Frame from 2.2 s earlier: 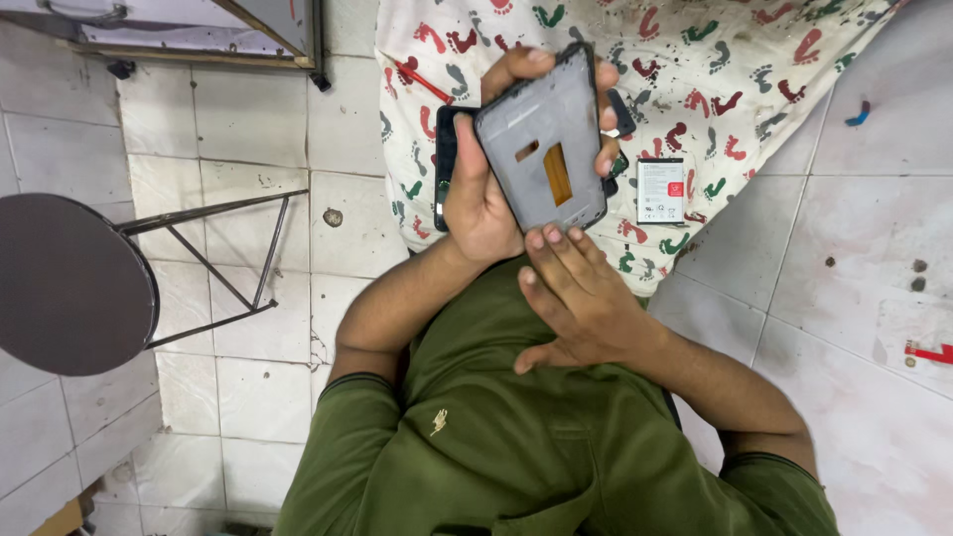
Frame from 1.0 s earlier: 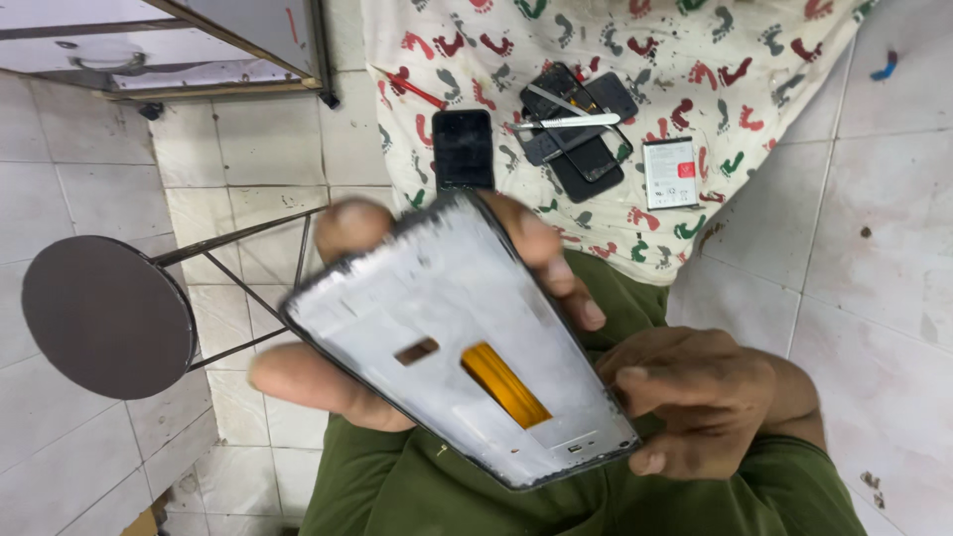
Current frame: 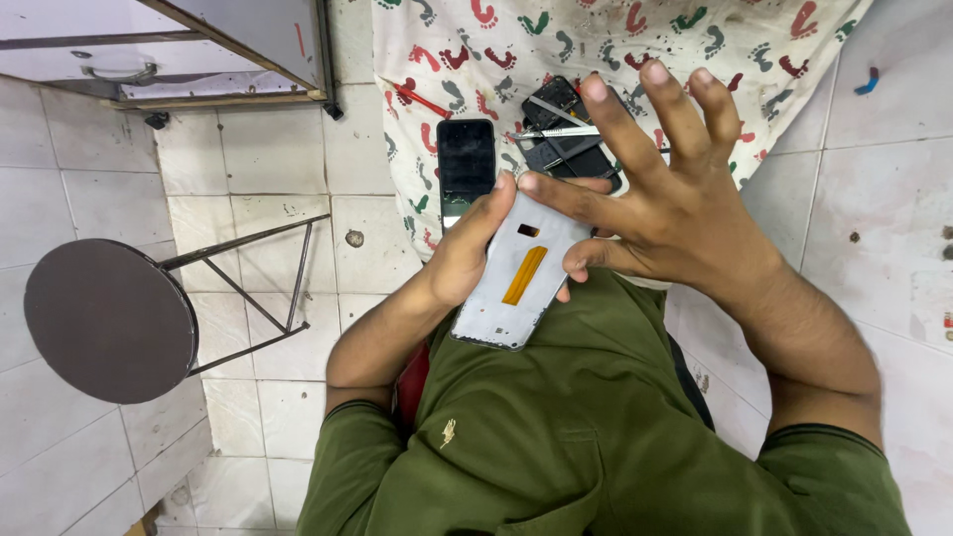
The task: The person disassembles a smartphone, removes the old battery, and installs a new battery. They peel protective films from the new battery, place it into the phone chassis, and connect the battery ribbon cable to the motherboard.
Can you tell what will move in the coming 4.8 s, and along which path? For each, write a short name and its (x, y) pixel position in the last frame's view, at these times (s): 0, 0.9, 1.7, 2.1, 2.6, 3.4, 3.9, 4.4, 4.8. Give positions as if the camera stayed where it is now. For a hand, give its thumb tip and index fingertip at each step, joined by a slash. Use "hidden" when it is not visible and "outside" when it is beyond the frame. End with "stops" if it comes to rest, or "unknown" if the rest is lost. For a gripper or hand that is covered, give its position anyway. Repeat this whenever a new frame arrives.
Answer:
grey phone chassis with orange ribbon: (520, 268) (524, 214) (518, 159) (515, 160) (530, 165) (496, 157) (469, 194) (480, 205) (480, 213)
left hand: (489, 167)/(591, 181) (466, 131)/(570, 110) (433, 93)/(528, 48) (433, 101)/(522, 53) (457, 106)/(552, 77) (395, 126)/(514, 82) (361, 250)/(389, 126) (373, 265)/(406, 153) (370, 277)/(402, 162)
right hand: (565, 270)/(528, 175) (572, 250)/(583, 158) (526, 322)/(519, 269) (533, 271)/(534, 260) (538, 265)/(545, 259) (516, 265)/(526, 257) (522, 269)/(531, 262) (516, 273)/(523, 263) (511, 276)/(521, 268)

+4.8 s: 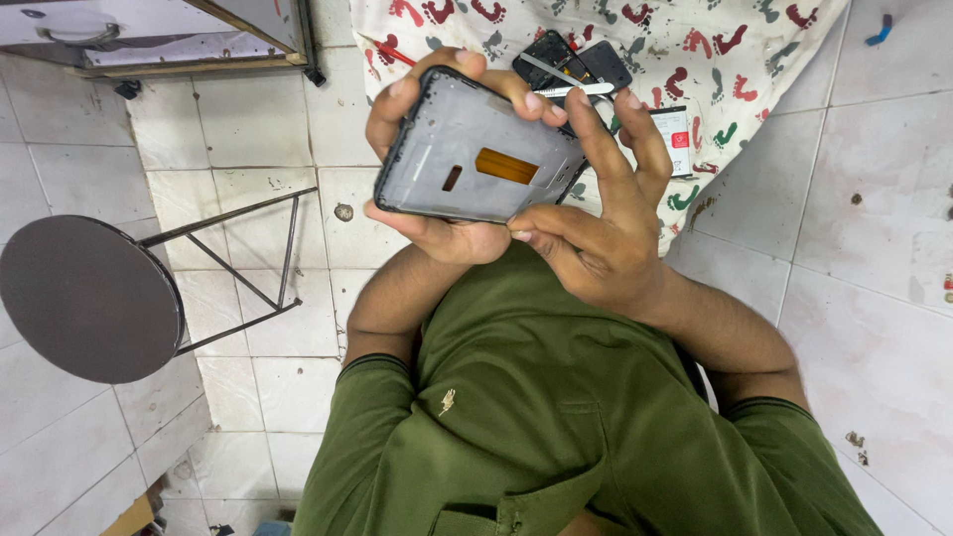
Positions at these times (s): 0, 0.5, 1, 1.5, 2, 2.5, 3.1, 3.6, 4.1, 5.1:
grey phone chassis with orange ribbon: (478, 152) (458, 172) (556, 238) (561, 257) (568, 268) (575, 285) (570, 274) (566, 264) (565, 266) (555, 266)
left hand: (361, 224)/(391, 92) (303, 180)/(394, 77) (514, 214)/(576, 140) (543, 213)/(571, 184) (562, 210)/(585, 196) (580, 232)/(600, 226) (570, 220)/(590, 205) (552, 208)/(577, 197) (550, 204)/(579, 196) (545, 199)/(565, 194)
right hand: (513, 230)/(523, 220) (566, 212)/(592, 139) (595, 165)/(606, 127) (591, 198)/(588, 185) (595, 182)/(596, 170) (605, 188)/(599, 169) (599, 233)/(598, 222) (599, 223)/(593, 217) (597, 237)/(588, 231) (584, 269)/(579, 262)

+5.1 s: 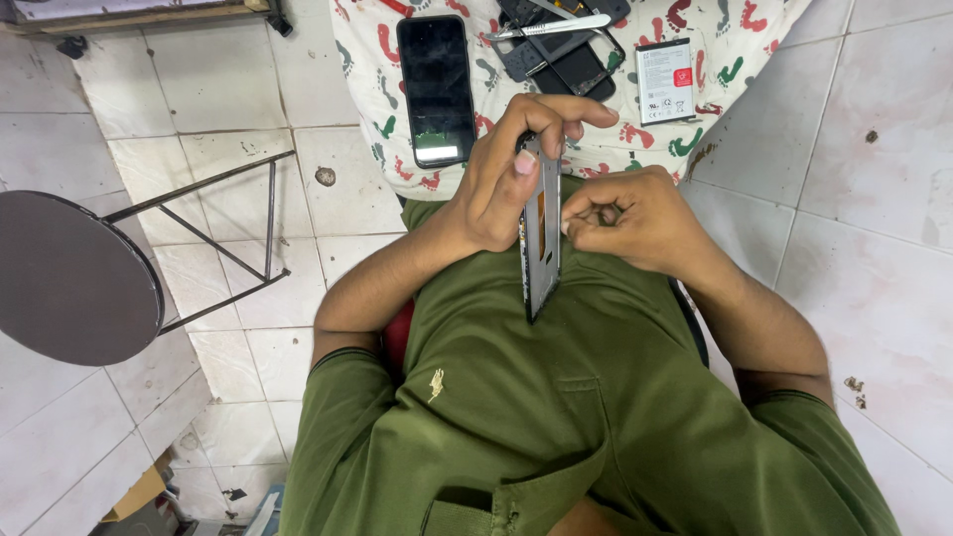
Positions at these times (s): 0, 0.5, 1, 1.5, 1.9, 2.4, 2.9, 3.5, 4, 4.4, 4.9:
left hand: (526, 152)/(549, 146) (530, 163)/(553, 159) (541, 164)/(558, 165) (531, 170)/(545, 169) (514, 175)/(534, 177) (510, 176)/(533, 177) (485, 191)/(505, 180) (486, 175)/(508, 176) (476, 167)/(549, 132) (472, 150)/(557, 84) (475, 161)/(562, 90)
right hand: (574, 230)/(569, 223) (569, 223)/(564, 211) (574, 198)/(568, 188) (575, 181)/(575, 170) (576, 275)/(580, 260) (572, 173)/(576, 158) (567, 249)/(575, 244) (558, 140)/(566, 126) (576, 146)/(571, 130) (587, 412)/(577, 393) outside/(659, 518)

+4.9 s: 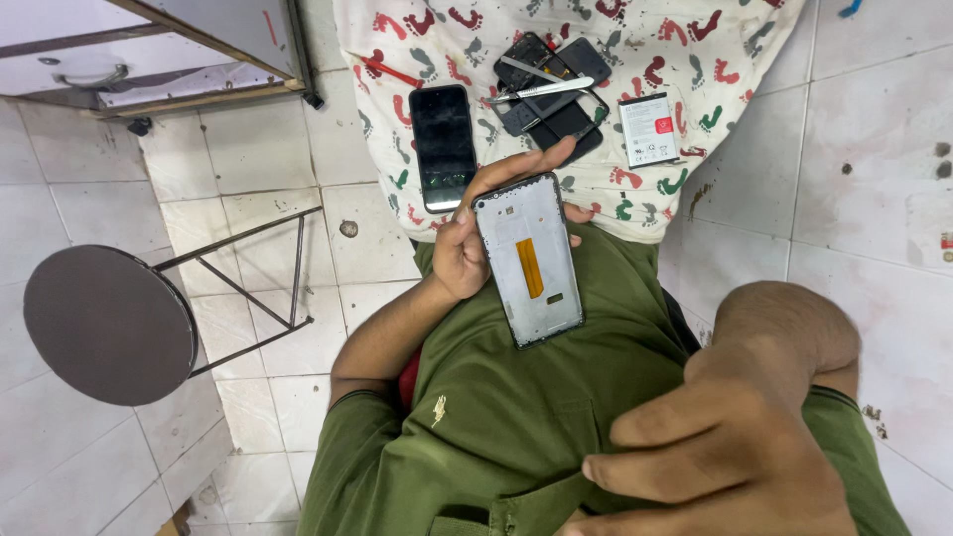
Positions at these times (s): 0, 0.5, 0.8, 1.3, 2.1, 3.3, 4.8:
grey phone chassis with orange ribbon: (529, 259) (518, 262) (491, 251) (467, 239) (467, 231) (563, 132) hidden
left hand: (465, 207)/(535, 148) (459, 206)/(526, 142) (408, 168)/(491, 101) (375, 159)/(460, 94) (384, 161)/(449, 93) outside (490, 175)/(516, 73)
right hand: (651, 521)/(625, 500) (692, 458)/(670, 440) (600, 264)/(595, 219) (536, 307)/(528, 215) (538, 266)/(531, 185) (599, 166)/(601, 115) (515, 231)/(529, 104)

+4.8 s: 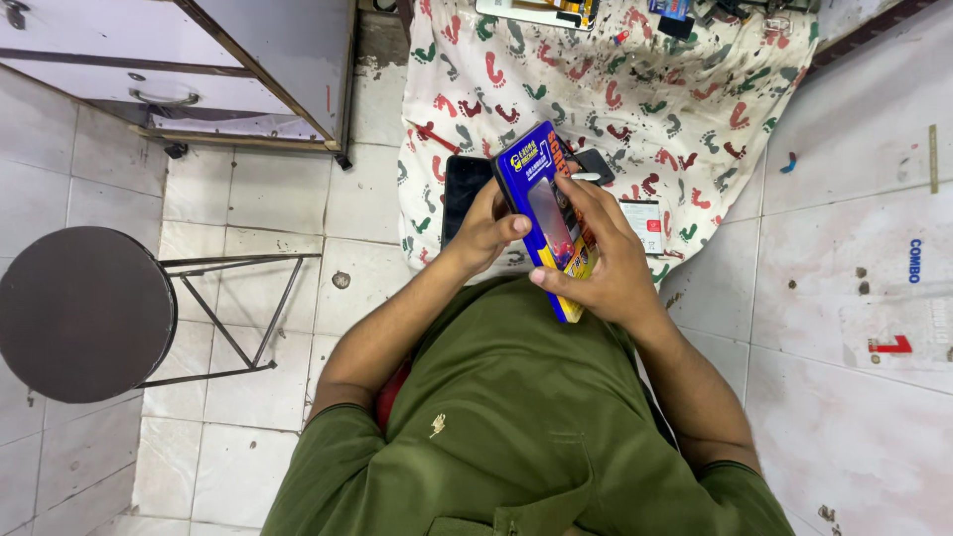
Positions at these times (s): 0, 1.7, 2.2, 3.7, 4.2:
blue and yellow box: (548, 220) (509, 199) (526, 203) hidden hidden
bubble wrap sleeve: hidden (515, 196) (540, 195) (669, 166) (660, 173)
left hand: (523, 226)/(549, 162) (475, 164)/(535, 155) (507, 180)/(548, 175) unknown

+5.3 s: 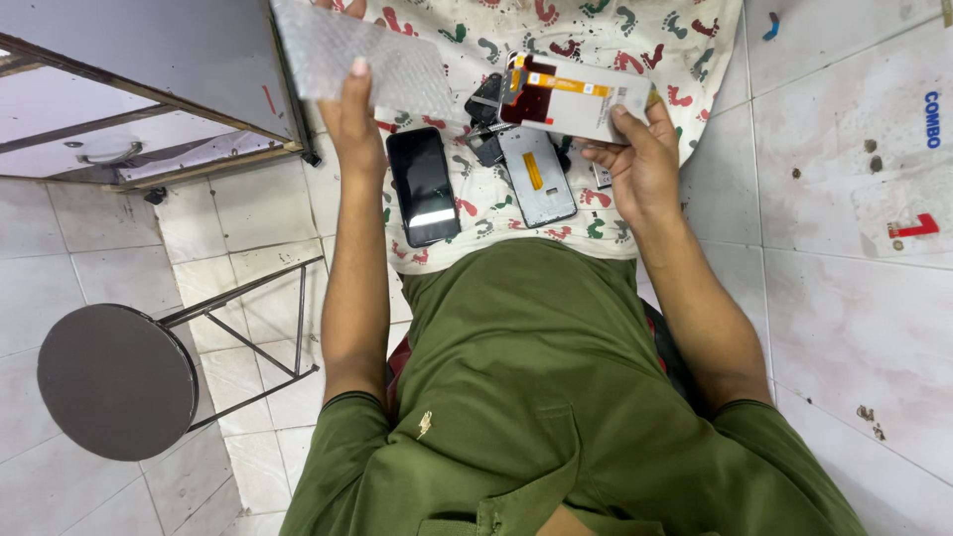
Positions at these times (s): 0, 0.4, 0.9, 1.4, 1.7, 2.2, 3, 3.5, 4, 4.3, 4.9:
bubble wrap sleeve: (365, 63) (466, 65) stops
replacement display panel with flex cable: (576, 98) (582, 104) (548, 144) (493, 224) (499, 227) (496, 223) (489, 230) (495, 222) (510, 202) (509, 201) (509, 210)
small blue tape piece: hidden hidden hidden (496, 123) (528, 133) (510, 138) hidden hidden (320, 123) stops
left hand: (366, 68)/(324, 12) (440, 89)/(399, 48) (465, 136)/(453, 94) (488, 148)/(471, 100) (513, 156)/(488, 109) (508, 153)/(499, 119) (498, 153)/(498, 139) (411, 135)/(408, 113) (509, 220)/(508, 165) (511, 220)/(507, 167) (508, 231)/(504, 178)
right hand: (619, 109)/(621, 93) (621, 119)/(638, 91) (584, 166)/(617, 131) (518, 213)/(519, 154) (534, 154)/(531, 142) (524, 168)/(521, 156) (508, 171)/(516, 116) (513, 168)/(516, 112) (518, 150)/(553, 71) (491, 200)/(483, 174) (492, 208)/(487, 188)

